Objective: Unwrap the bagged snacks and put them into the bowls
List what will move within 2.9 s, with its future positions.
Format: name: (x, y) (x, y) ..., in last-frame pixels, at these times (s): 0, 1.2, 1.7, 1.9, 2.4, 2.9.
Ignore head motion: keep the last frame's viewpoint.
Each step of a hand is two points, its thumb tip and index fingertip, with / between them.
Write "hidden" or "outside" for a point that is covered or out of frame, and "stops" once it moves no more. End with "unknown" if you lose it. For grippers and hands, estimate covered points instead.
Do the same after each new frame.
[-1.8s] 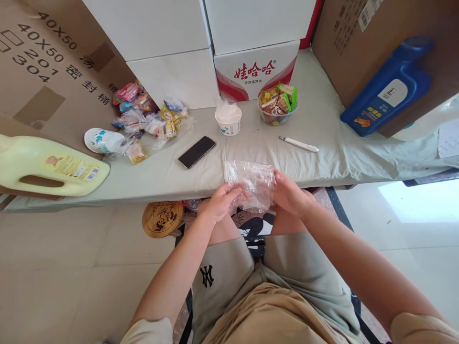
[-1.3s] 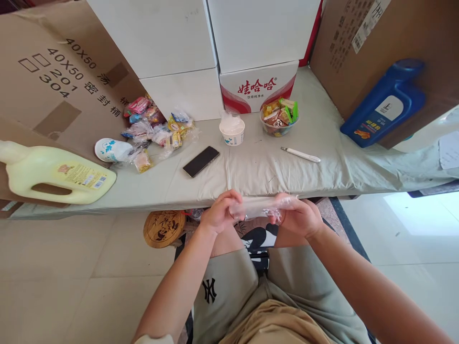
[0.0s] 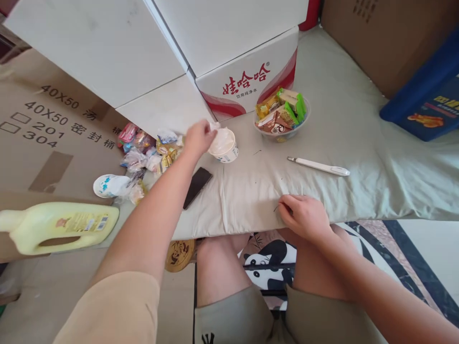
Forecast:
white paper cup with blue print: (224, 146) (308, 83) (321, 87) (321, 87) hidden hidden
clear bowl filled with snacks: (282, 115) (383, 112) (380, 112) (357, 106) (304, 48) (304, 48)
left hand: (212, 133)/(210, 136) (304, 100)/(306, 96) (259, 154)/(261, 144) (257, 166)/(258, 155) (257, 167)/(260, 157) (259, 175)/(262, 165)
right hand: (281, 203)/(283, 210) (383, 143)/(373, 148) (360, 165)/(349, 149) (342, 149)/(334, 135) (302, 110)/(306, 104) (311, 155)/(308, 149)

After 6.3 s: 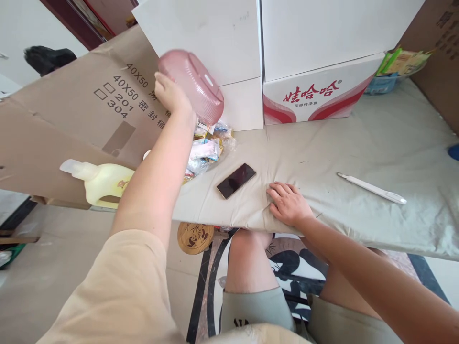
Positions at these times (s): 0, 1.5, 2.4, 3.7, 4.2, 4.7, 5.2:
pink plastic bowl: (192, 86) (310, 145) stops
white paper cup with blue print: hidden (156, 157) (249, 149) (252, 138) (257, 143) stops
white snack packet: hidden (202, 150) (202, 150) (202, 150) (199, 151) (282, 191) (292, 192)
clear plastic bag: hidden (202, 150) (202, 150) (202, 150) (199, 151) (281, 192) (292, 192)
white utility knife: (372, 188) (372, 188) (372, 188) (372, 188) (372, 188) (372, 188) (365, 181)
left hand: (160, 68)/(177, 76) (155, 159)/(153, 156) (272, 158)/(271, 159) (259, 150)/(257, 148) (212, 164)/(215, 154) (271, 196)/(285, 190) (292, 196)/(284, 175)
right hand: (272, 202)/(267, 192) (272, 202)/(268, 194) (272, 202)/(269, 193) (272, 201)/(270, 195) (273, 201)/(270, 195) (280, 201)/(279, 189) (372, 198)/(373, 180)

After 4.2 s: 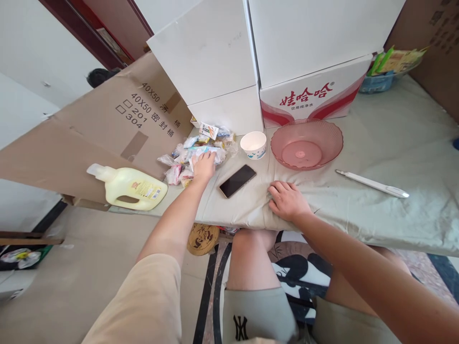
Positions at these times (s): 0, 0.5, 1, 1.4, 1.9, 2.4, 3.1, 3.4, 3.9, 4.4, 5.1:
white snack packet: (203, 154) (280, 187) (291, 188) (295, 193) (301, 200) (299, 196) (308, 200) (291, 192) (292, 193) (318, 218) (307, 145)
clear plastic bag: (203, 154) (280, 189) (291, 190) (295, 195) (301, 203) (290, 197) (310, 187) (293, 187) (292, 197) (303, 212) (317, 208)
white utility knife: (373, 183) (373, 183) (364, 177) (337, 193) (369, 208) (410, 198) stops
left hand: (215, 166)/(218, 156) (269, 193)/(282, 187) (291, 194)/(282, 174) (291, 192)/(281, 180) (290, 193)/(283, 194) (259, 190)/(261, 191) (286, 165)/(284, 171) (257, 159)/(260, 165) (270, 183)/(272, 185) stops
right hand: (272, 199)/(270, 193) (279, 198)/(278, 187) (371, 192)/(372, 175) (348, 203)/(342, 208) (380, 216)/(372, 209) (327, 195)/(323, 193) (320, 199)/(312, 203) (309, 213)/(301, 205) (309, 207)/(304, 200) (331, 233)/(315, 211) (345, 182)/(343, 163)

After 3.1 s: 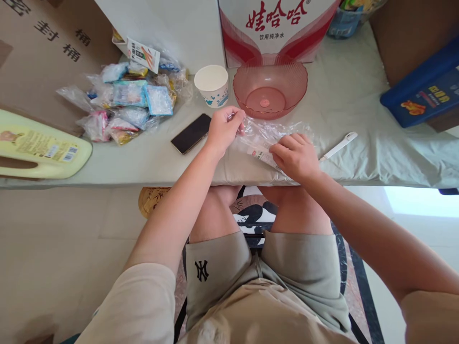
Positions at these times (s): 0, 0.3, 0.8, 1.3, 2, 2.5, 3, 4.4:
white snack packet: (264, 155) (249, 148) (250, 151) (272, 171) (267, 95) stops
clear plastic bag: (267, 137) (251, 140) (249, 152) (259, 164) (271, 159) (262, 163) stops
left hand: (244, 110)/(241, 118) (211, 105)/(215, 114) (227, 137)/(229, 140) (228, 136)/(231, 138) (231, 137)/(232, 140) (231, 139)/(232, 141) (232, 138)/(233, 139) (221, 156)/(222, 155)
right hand: (274, 148)/(268, 155) (264, 164)/(258, 158) (264, 160)/(261, 154) (281, 178)/(269, 160) (298, 128)/(299, 109) (289, 161)/(285, 155) (289, 162)/(285, 155) (295, 156)/(287, 153)

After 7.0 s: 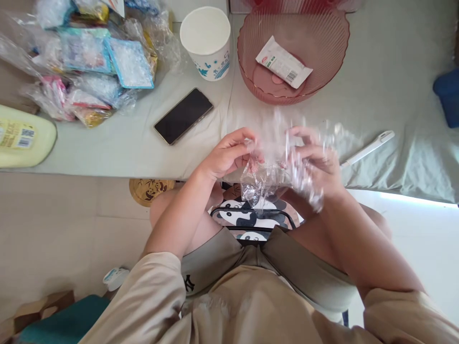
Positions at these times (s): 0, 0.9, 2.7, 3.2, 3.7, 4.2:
clear plastic bag: (280, 162) (266, 161) hidden hidden hidden hidden
white utility knife: (368, 149) (368, 149) (368, 149) (368, 149) (367, 134) (359, 116)
blue snack packets: (131, 63) (131, 63) (115, 80) (248, 122) (247, 112) (251, 120)
clear plastic bag: (131, 63) (131, 63) (115, 80) (248, 122) (247, 112) (251, 120)
left hand: (257, 142)/(259, 147) (255, 145)/(256, 146) (189, 112)/(190, 115) (237, 119)/(242, 117) (245, 110)/(242, 110) (248, 118)/(247, 116)

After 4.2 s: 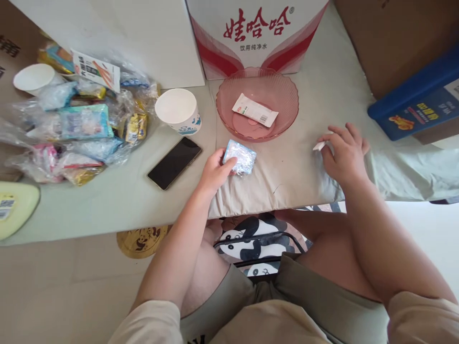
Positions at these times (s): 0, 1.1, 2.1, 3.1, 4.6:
white utility knife: (326, 144) (295, 164) stops
blue snack packets: (240, 158) (237, 163) (250, 185) (241, 179) (264, 123)
clear plastic bag: (240, 158) (250, 168) (252, 184) (228, 158) (220, 181)
left hand: (237, 157)/(236, 155) (252, 168)/(249, 157) (225, 165)/(223, 165) (198, 146)/(202, 160) (188, 167)/(189, 178)
right hand: (324, 147)/(316, 143) (273, 175)/(266, 175) (288, 159)/(281, 159) (253, 196)/(249, 186) (243, 168)/(250, 133)

